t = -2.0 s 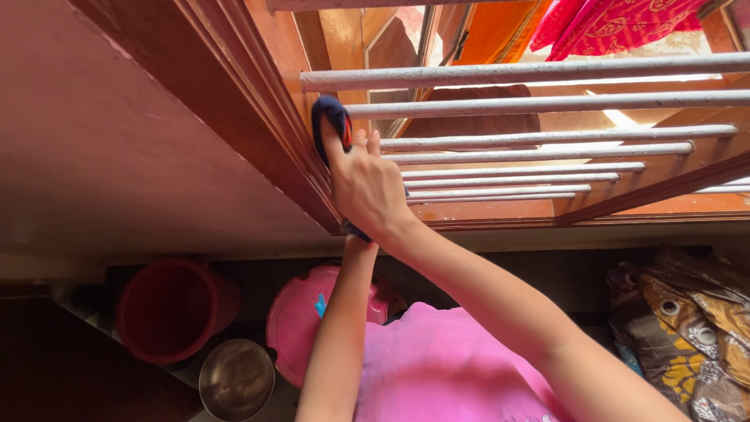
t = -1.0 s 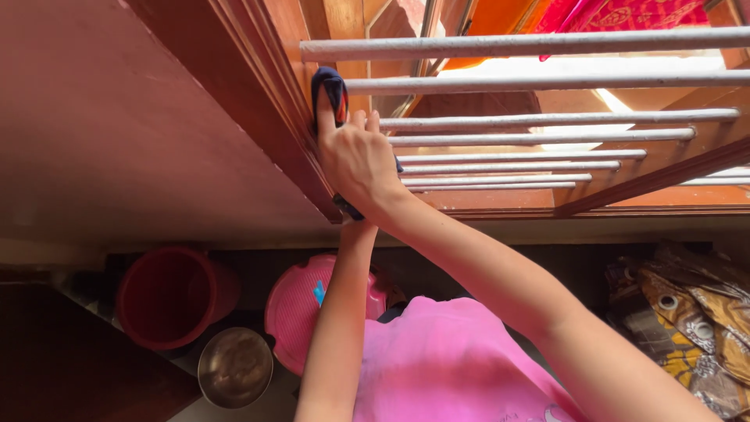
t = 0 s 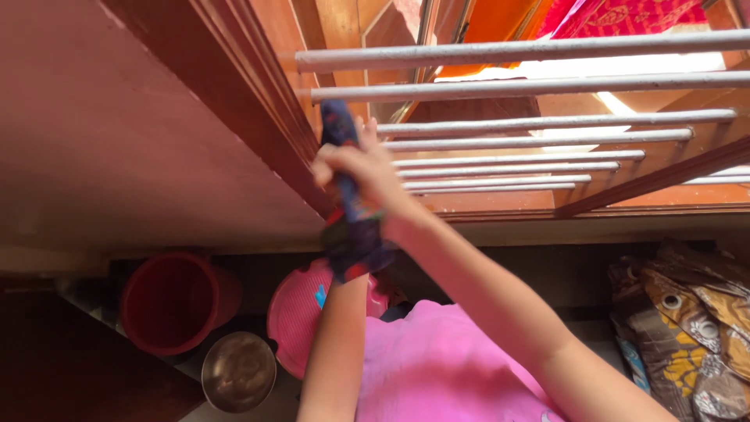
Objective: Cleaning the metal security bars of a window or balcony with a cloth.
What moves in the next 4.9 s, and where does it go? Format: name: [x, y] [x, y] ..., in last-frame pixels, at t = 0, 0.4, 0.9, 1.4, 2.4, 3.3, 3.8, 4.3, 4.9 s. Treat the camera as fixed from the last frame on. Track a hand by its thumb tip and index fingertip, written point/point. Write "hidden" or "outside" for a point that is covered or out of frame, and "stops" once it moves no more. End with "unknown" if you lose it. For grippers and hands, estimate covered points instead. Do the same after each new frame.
navy floral cloth: [349, 211] [352, 187] [400, 194] [431, 185] [464, 175] [497, 168] [544, 174] [568, 175] [543, 180]
left hand: [379, 148]/[369, 147] [373, 128]/[347, 139] [388, 151]/[377, 121] [380, 156]/[376, 120] [415, 147]/[421, 116] [432, 150]/[437, 111] [450, 117]/[454, 101] [462, 88]/[492, 84] [452, 101]/[456, 89]
right hand: [326, 150]/[326, 166] [329, 132]/[339, 155] [398, 122]/[397, 146] [423, 110]/[426, 135] [478, 108]/[474, 132] [517, 105]/[513, 128] [565, 113]/[561, 135] [593, 118]/[588, 139] [540, 123]/[548, 139]

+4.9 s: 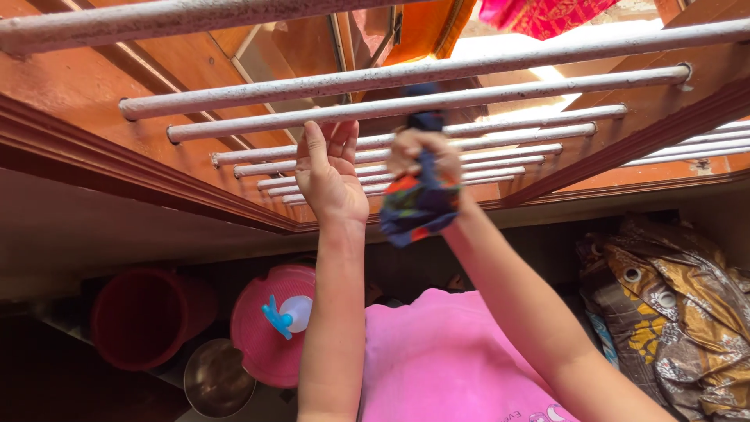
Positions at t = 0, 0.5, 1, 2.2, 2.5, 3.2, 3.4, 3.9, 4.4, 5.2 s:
navy floral cloth: [422, 193] [361, 192] [370, 196] [375, 194] [425, 184] [389, 203] [396, 202] [415, 206] [461, 124] [402, 124]
left hand: [308, 126]/[314, 112] [304, 117]/[302, 112] [310, 114]/[304, 99] [309, 113]/[315, 104] [308, 111]/[314, 103] [318, 117]/[320, 106] [310, 114]/[317, 103] [322, 111]/[339, 99] [376, 104]/[396, 94] [379, 108]/[393, 98]
right hand: [412, 135]/[419, 151] [326, 145]/[325, 136] [341, 141]/[349, 154] [371, 134]/[375, 151] [415, 130]/[422, 149] [379, 144]/[387, 162] [375, 148]/[385, 165] [395, 147]/[383, 146] [443, 156]/[464, 100] [418, 157]/[403, 109]

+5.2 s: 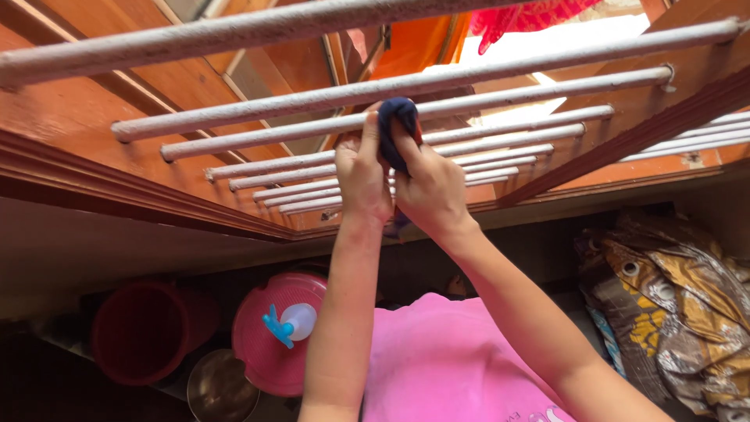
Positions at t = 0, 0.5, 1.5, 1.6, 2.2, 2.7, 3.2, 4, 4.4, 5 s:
navy floral cloth: [397, 131] [413, 132] [420, 196] [434, 209] [426, 210] [426, 204] [419, 206] [438, 202] [416, 206] [435, 205]
left hand: [374, 117]/[388, 107] [372, 120]/[387, 110] [366, 119]/[351, 130] [365, 120]/[347, 127] [362, 121]/[348, 109] [363, 122]/[351, 110] [364, 122]/[345, 107] [365, 121]/[354, 107] [366, 121]/[357, 110] [367, 120]/[357, 112]
right hand: [415, 163]/[397, 118] [427, 163]/[421, 106] [399, 130]/[396, 148] [401, 153]/[415, 176] [399, 152]/[416, 175] [401, 148]/[418, 170] [397, 147]/[412, 171] [422, 150]/[430, 170] [391, 155]/[402, 171] [419, 151]/[427, 171]

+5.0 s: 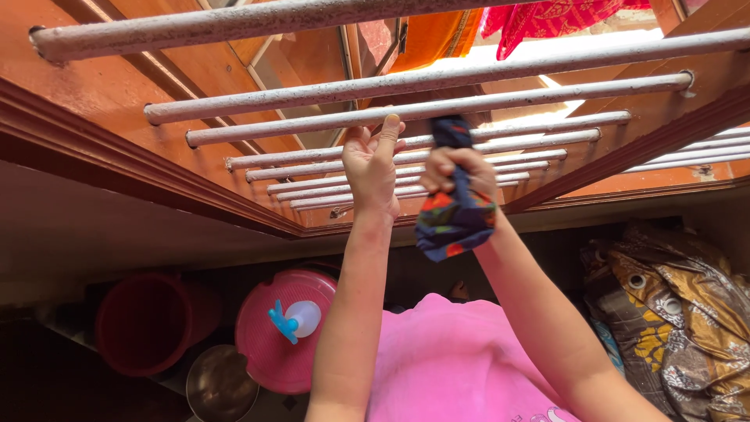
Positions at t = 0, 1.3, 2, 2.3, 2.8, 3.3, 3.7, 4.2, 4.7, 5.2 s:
navy floral cloth: [456, 206] [451, 208] [486, 203] [445, 211] [443, 208] [465, 200] [514, 107] [476, 149] [505, 147] [533, 144]
left hand: [393, 118]/[383, 110] [411, 117]/[386, 103] [414, 116]/[391, 103] [413, 115]/[397, 104] [413, 115]/[396, 104] [418, 113]/[413, 95] [445, 114]/[458, 98] [426, 114]/[456, 112] [427, 118]/[448, 113] [415, 113]/[433, 108]
right hand: [443, 152]/[450, 172] [454, 143]/[452, 166] [482, 147]/[484, 169] [436, 155]/[440, 173] [424, 151]/[424, 160] [461, 144]/[467, 163] [515, 132]/[517, 102] [472, 76]/[483, 92] [458, 106]/[471, 89] [578, 91]/[574, 107]

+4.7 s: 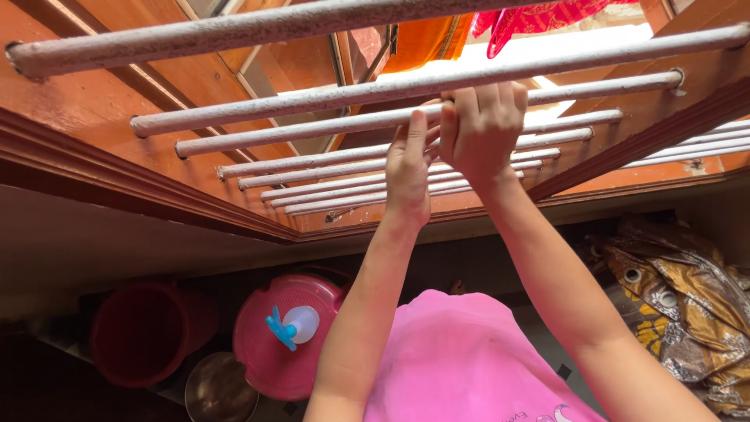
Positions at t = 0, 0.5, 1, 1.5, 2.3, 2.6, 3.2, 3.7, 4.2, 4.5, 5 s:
navy floral cloth: [495, 141] [523, 138] [513, 128] [573, 128] hidden hidden [612, 74] [558, 88] [567, 123] [466, 107] [403, 140]
left hand: [417, 115]/[438, 109] [405, 110]/[423, 104] [408, 102]/[426, 92] [420, 106]/[436, 95] [587, 91]/[599, 93] [584, 87]/[592, 89] [508, 95]/[518, 102] [467, 106]/[473, 115] [434, 100]/[438, 94] [421, 98]/[424, 93] [326, 112]/[336, 100]
right hand: [446, 101]/[459, 84] [564, 83]/[561, 99] [545, 83]/[544, 79] [627, 48]/[615, 66] [643, 72]/[647, 61] [621, 67]/[627, 79] [582, 80]/[595, 67] [522, 103]/[540, 74] [472, 88]/[490, 87] [467, 106]/[464, 80] [417, 115]/[406, 87]

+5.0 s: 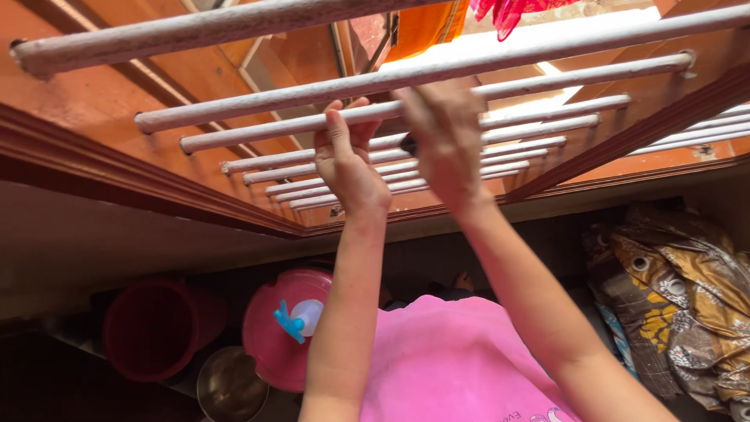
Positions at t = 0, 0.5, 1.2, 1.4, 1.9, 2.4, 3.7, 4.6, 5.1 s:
navy floral cloth: [409, 141] [379, 132] [419, 126] [323, 127] [343, 126] [354, 155] [398, 133] [394, 152] [400, 159]
left hand: [330, 114]/[340, 102] [305, 120]/[291, 109] [311, 123]/[283, 114] [306, 123]/[279, 114] [305, 123]/[280, 113] [310, 160]/[311, 159] [316, 153]/[302, 146] stops
right hand: [422, 115]/[411, 87] [384, 118]/[378, 98] [426, 117]/[410, 100] [337, 145]/[314, 121] [361, 148]/[335, 128] [370, 176]/[354, 159] [406, 160]/[395, 143] [395, 169]/[384, 154] [398, 172]/[387, 162]

